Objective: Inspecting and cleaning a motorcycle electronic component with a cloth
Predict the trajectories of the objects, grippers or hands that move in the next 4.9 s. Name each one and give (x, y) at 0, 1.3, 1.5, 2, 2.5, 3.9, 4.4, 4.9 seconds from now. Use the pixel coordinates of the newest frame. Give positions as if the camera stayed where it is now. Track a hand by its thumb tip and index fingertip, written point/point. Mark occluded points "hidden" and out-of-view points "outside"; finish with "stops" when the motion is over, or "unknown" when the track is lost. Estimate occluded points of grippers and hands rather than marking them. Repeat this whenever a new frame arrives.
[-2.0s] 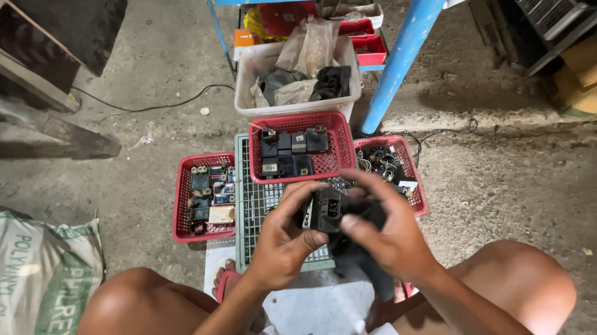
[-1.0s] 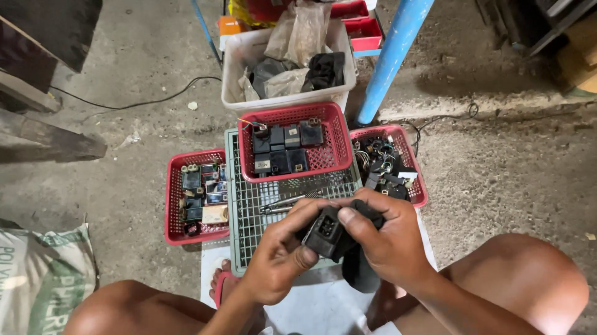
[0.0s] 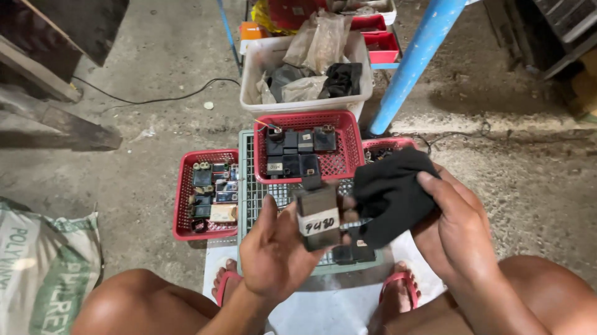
black electronic module with white label: (318, 216) (341, 248) (338, 239) (321, 229) (313, 232) (334, 231) (345, 238) (347, 237)
black cloth: (392, 195) (363, 214) (367, 220) (351, 238) (353, 231) (372, 209) (364, 212) (367, 211)
left hand: (266, 194)/(334, 186) (338, 269)/(348, 228) (336, 260)/(339, 212) (344, 249)/(337, 198) (340, 249)/(329, 198) (345, 249)/(329, 196) (352, 260)/(345, 228) (350, 255)/(349, 226)
right hand: (428, 182)/(402, 161) (379, 243)/(363, 221) (373, 241)/(365, 227) (350, 274)/(356, 243) (346, 255)/(364, 238) (373, 241)/(368, 206) (376, 220)/(354, 204) (378, 220)/(359, 217)

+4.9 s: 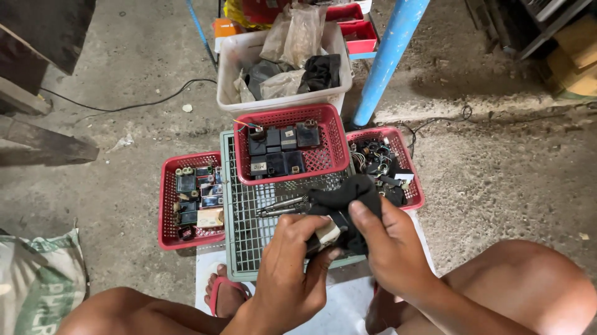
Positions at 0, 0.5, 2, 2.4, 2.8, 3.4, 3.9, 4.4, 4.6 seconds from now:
black electronic module with white label: (327, 232) (304, 216) (309, 261) (310, 264) (314, 258) (312, 268) (316, 247) (312, 247) (313, 243)
black cloth: (349, 205) (357, 215) (336, 244) (334, 253) (340, 252) (344, 262) (327, 255) (329, 260) (331, 257)
left hand: (332, 250)/(327, 221) (300, 231)/(297, 194) (304, 227)/(318, 269) (318, 239)/(326, 266) (320, 230)/(318, 267) (327, 236)/(317, 272) (309, 233)/(327, 250) (299, 221)/(318, 246) (293, 220)/(321, 240)
right hand: (359, 213)/(341, 211) (372, 219)/(343, 197) (331, 264)/(331, 236) (343, 260)/(341, 250) (338, 265)/(348, 265) (335, 281)/(335, 265) (320, 270)/(318, 262) (332, 273)/(330, 254) (335, 267)/(321, 258)

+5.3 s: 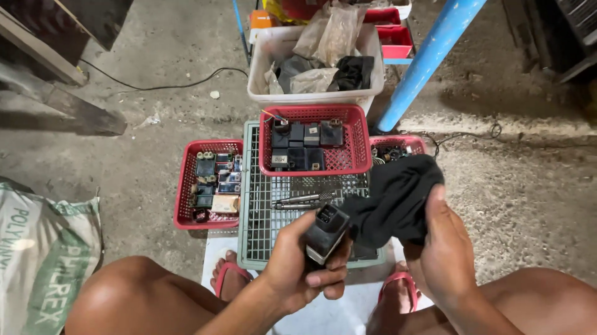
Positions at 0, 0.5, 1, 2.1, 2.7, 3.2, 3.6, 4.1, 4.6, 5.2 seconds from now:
black electronic module with white label: (326, 234) (343, 217) (316, 198) (328, 212) (323, 221) (310, 213) hidden hidden hidden (307, 215)
black cloth: (394, 202) (376, 217) (326, 230) (349, 230) (339, 242) (325, 248) (331, 238) (326, 238) (334, 228) (362, 236)
left hand: (320, 212)/(345, 239) (332, 220)/(350, 219) (292, 204)/(341, 209) (319, 206)/(346, 202) (303, 199)/(338, 213) (286, 197)/(318, 188) (301, 202)/(342, 221) (292, 203)/(333, 223) (295, 200)/(342, 210) (275, 187)/(319, 193)
right hand: (440, 187)/(389, 199) (389, 244)/(364, 191) (326, 286)/(321, 240) (348, 263)/(341, 212) (331, 286)/(336, 217) (321, 282)/(319, 233) (325, 272)/(334, 217) (315, 279)/(324, 224) (328, 257)/(327, 222) (388, 249)/(368, 189)

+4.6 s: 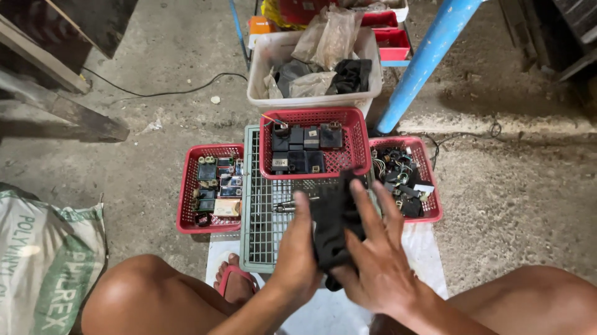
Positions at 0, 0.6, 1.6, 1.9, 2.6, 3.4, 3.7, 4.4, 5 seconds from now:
black electronic module with white label: hidden (307, 216) (315, 208) (317, 207) (325, 211) (326, 212) (327, 212) (324, 224) (342, 241)
black cloth: (334, 228) (360, 234) (362, 240) (365, 239) (365, 244) (363, 246) (363, 246) (381, 209) (380, 249)
left hand: (295, 201)/(342, 210) (275, 188)/(318, 193) (284, 191)/(322, 184) (287, 194)/(314, 190) (306, 206)/(311, 195) (308, 207)/(313, 193) (308, 208)/(314, 194) (306, 195)/(344, 190) (331, 213)/(358, 206)
right hand: (328, 257)/(326, 222) (385, 246)/(366, 188) (365, 234)/(370, 196) (342, 239)/(350, 206) (344, 247)/(354, 221) (344, 249)/(354, 222) (341, 252)/(355, 227) (416, 197)/(391, 187) (368, 240)/(361, 225)

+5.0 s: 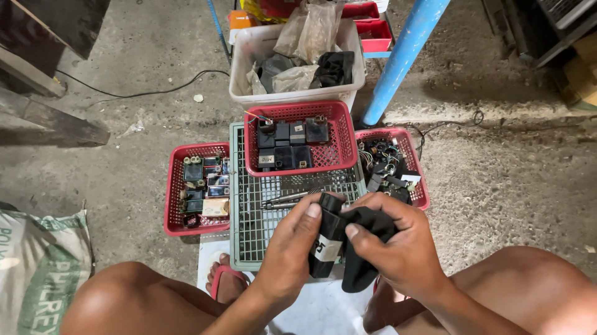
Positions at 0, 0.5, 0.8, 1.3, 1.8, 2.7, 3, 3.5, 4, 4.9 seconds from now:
black electronic module with white label: (327, 238) (331, 240) (330, 240) (328, 221) (332, 230) (334, 229) (339, 237) (331, 228) stops
black cloth: (366, 244) (366, 250) (365, 250) (372, 223) (379, 230) (376, 250) (387, 229) (376, 225) (364, 255) (366, 254)
left hand: (315, 210)/(342, 202) (320, 213)/(345, 203) (321, 212)/(344, 203) (346, 242)/(337, 188) (349, 259)/(338, 203) (343, 256)/(346, 199) (346, 266)/(356, 208) (334, 253)/(346, 198) (338, 257)/(345, 199) (328, 251)/(344, 199)
right hand: (353, 235)/(346, 221) (356, 236)/(350, 225) (356, 238)/(349, 226) (383, 190)/(361, 200) (413, 188)/(376, 193) (355, 259)/(352, 241) (376, 230)/(376, 214) (363, 240)/(357, 227) (354, 264)/(344, 253) (356, 241)/(349, 226)

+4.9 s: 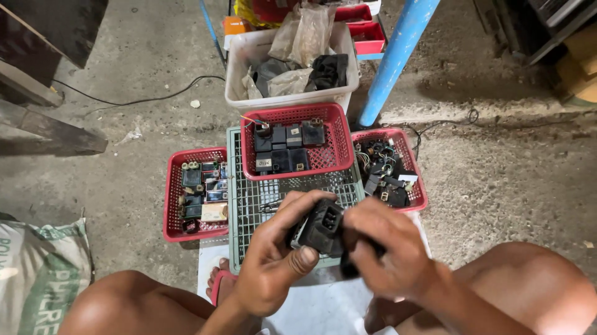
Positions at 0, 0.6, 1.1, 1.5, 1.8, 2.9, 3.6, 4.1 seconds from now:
black electronic module with white label: (319, 228) (315, 227) (324, 230) (322, 236) (322, 238) (340, 248) (333, 264) (332, 264)
black cloth: (359, 253) (343, 263) (360, 245) (377, 286) (376, 283) (366, 266) (371, 270) (371, 276)
left hand: (319, 251)/(335, 199) (321, 252)/(331, 198) (324, 255)/(334, 199) (329, 267)/(335, 203) (327, 270)/(336, 205) (336, 274)/(340, 219) (328, 292)/(339, 240) (322, 281)/(334, 248)
right hand: (350, 240)/(341, 225) (344, 257)/(334, 242) (365, 225)/(348, 209) (379, 232)/(366, 233) (377, 225)/(368, 234) (357, 232)/(359, 226) (355, 245)/(351, 240) (364, 250)/(353, 238)

